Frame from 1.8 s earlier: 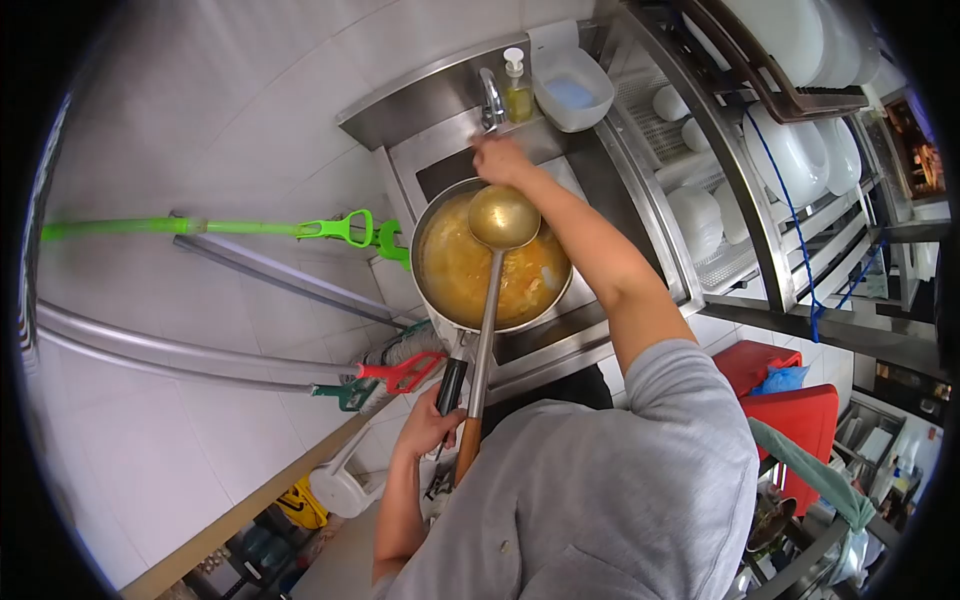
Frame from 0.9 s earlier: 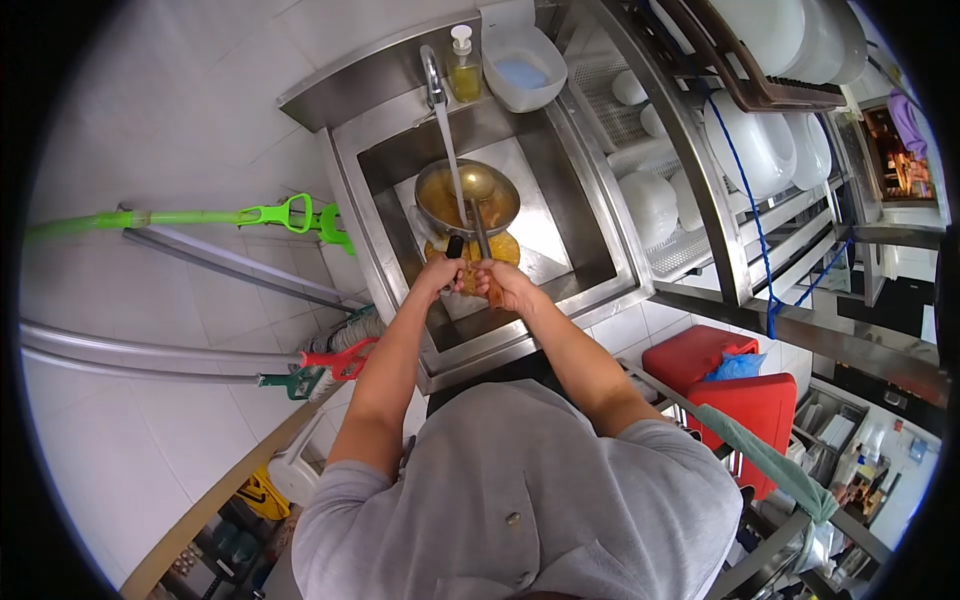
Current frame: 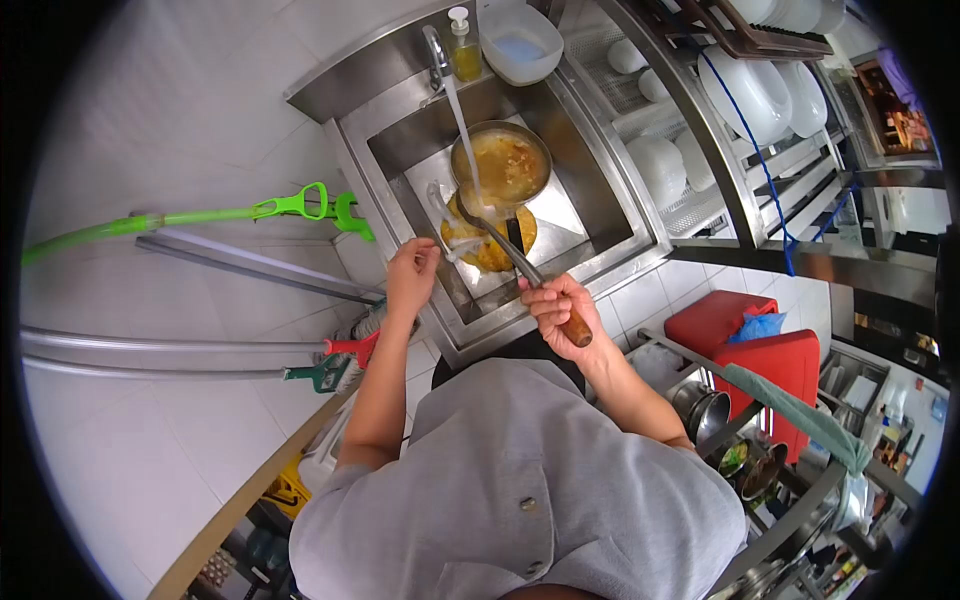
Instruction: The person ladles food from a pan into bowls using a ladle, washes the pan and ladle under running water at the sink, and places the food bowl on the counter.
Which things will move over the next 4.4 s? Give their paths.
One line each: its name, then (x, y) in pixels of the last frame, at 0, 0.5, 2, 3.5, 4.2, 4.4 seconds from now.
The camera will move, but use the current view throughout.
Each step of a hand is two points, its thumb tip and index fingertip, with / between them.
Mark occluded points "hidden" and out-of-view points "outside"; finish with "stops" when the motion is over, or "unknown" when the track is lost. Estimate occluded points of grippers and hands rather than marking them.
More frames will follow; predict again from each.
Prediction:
long steel ladle with wooden grip: (513, 255) (499, 266) (506, 254) (466, 257) (470, 264) (472, 274)
left hand: (435, 248)/(431, 244) (403, 270)/(397, 263) outside (448, 269)/(444, 264) (451, 243)/(448, 238) (441, 231)/(438, 233)
right hand: (551, 283)/(532, 280) (526, 354)/(532, 328) (534, 341)/(541, 310) (479, 330)/(473, 322) (499, 330)/(489, 323) (495, 340)/(486, 335)

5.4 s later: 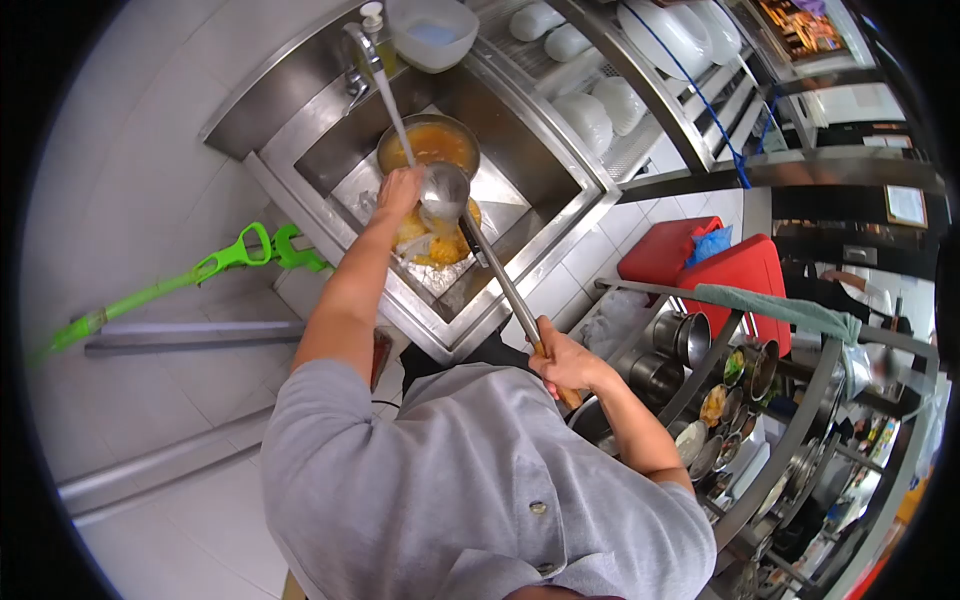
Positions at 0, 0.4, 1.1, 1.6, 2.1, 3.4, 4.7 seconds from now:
long steel ladle with wooden grip: (495, 270) (481, 266) (502, 245) (493, 246) (502, 247) (485, 248) (485, 228)
left hand: (417, 175)/(420, 174) (420, 165)/(419, 161) (431, 140)/(439, 155) (428, 144)/(430, 156) (441, 161)/(439, 155) (434, 167)/(433, 156) (402, 161)/(403, 161)
right hand: (539, 362)/(536, 341) (503, 336)/(494, 326) (572, 328)/(570, 298) (568, 319)/(562, 293) (566, 312)/(556, 283) (564, 322)/(562, 309) (516, 318)/(501, 300)

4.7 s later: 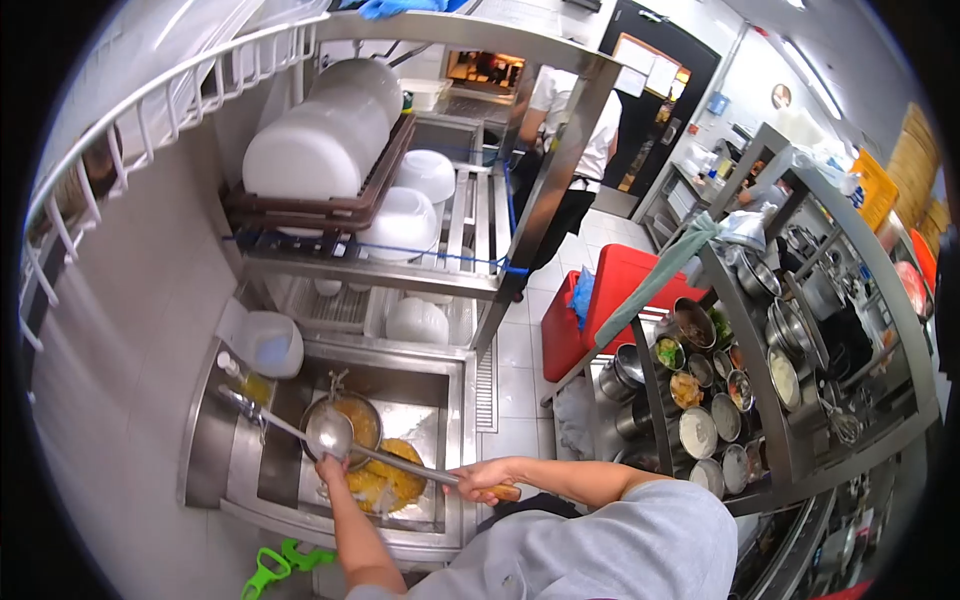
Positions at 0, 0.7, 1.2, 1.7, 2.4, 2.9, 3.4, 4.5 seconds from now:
long steel ladle with wooden grip: (398, 462) (382, 484) (380, 478) (380, 473) (392, 477) (380, 483) (393, 475) (402, 481)
left hand: (325, 449)/(325, 447) (340, 452)/(348, 448) (331, 453)/(337, 443) (342, 446)/(351, 445) (332, 450)/(351, 443) (343, 459)/(346, 454) (327, 449)/(329, 454) (330, 437)/(341, 444)
right hand: (464, 497)/(447, 494) (424, 513)/(428, 508) (427, 515)/(428, 512) (410, 502)/(423, 496) (432, 504)/(442, 508) (426, 488)/(430, 498) (449, 486)/(458, 500) (492, 493)/(489, 481)

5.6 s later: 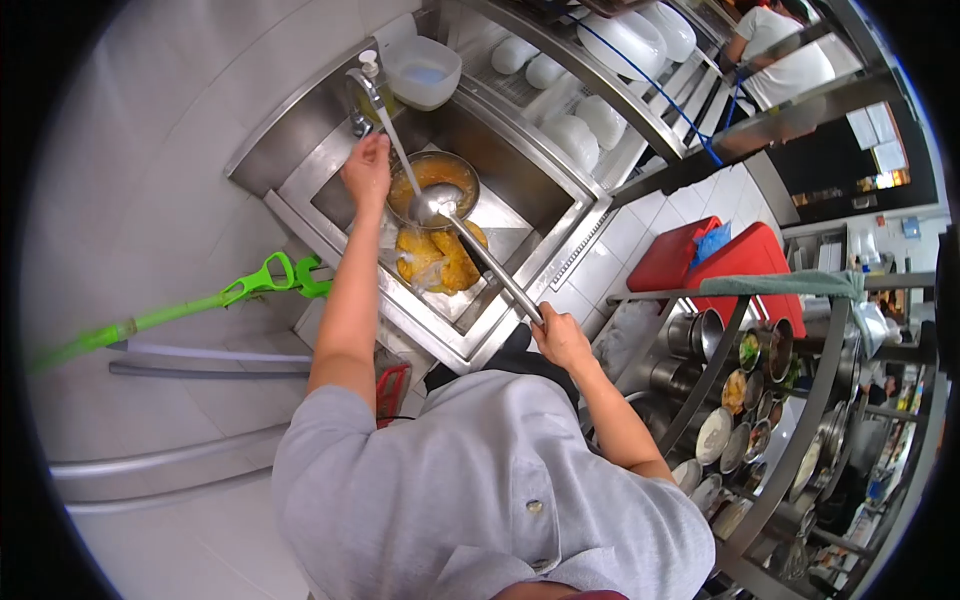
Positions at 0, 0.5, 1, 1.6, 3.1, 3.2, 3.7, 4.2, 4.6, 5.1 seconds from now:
long steel ladle with wooden grip: (487, 262) (531, 282) (607, 446) (580, 589) hidden hidden hidden hidden hidden hidden
chrome faucet handle: (362, 130) (371, 76) hidden hidden hidden hidden hidden hidden hidden hidden
long blue towel: hidden hidden hidden hidden (789, 550) (789, 550) (800, 538) (798, 540) (808, 529) (812, 511)
left hand: (383, 140)/(379, 137) (398, 77)/(396, 83) (540, 312)/(532, 280) (569, 514)/(572, 504) (739, 562)/(741, 559) (752, 564)/(755, 561) (770, 548)/(776, 541) (788, 536)/(791, 530) (801, 514)/(802, 508) (809, 494)/(808, 490)
right hand: (537, 326)/(544, 318) (556, 363)/(559, 348) (592, 496)/(593, 491) outside (711, 589)/(713, 588) (747, 580)/(749, 577) (782, 554)/(785, 550) (792, 538)/(792, 532) (812, 518)/(811, 517) (824, 460)/(820, 460)

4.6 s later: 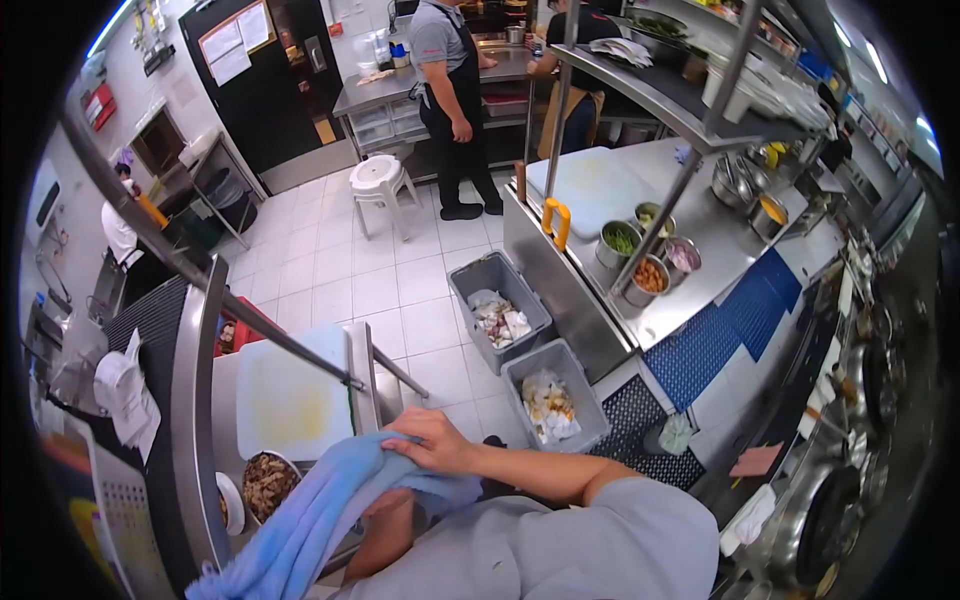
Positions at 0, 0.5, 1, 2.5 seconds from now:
long blue towel: (333, 502) (317, 428) (335, 405) hidden
left hand: (392, 447)/(375, 430) (337, 385)/(324, 385) (362, 378)/(371, 405) (219, 540)/(237, 536)
right hand: (391, 437)/(384, 435) (332, 283)/(333, 293) (312, 239)/(318, 245) (187, 474)/(204, 477)

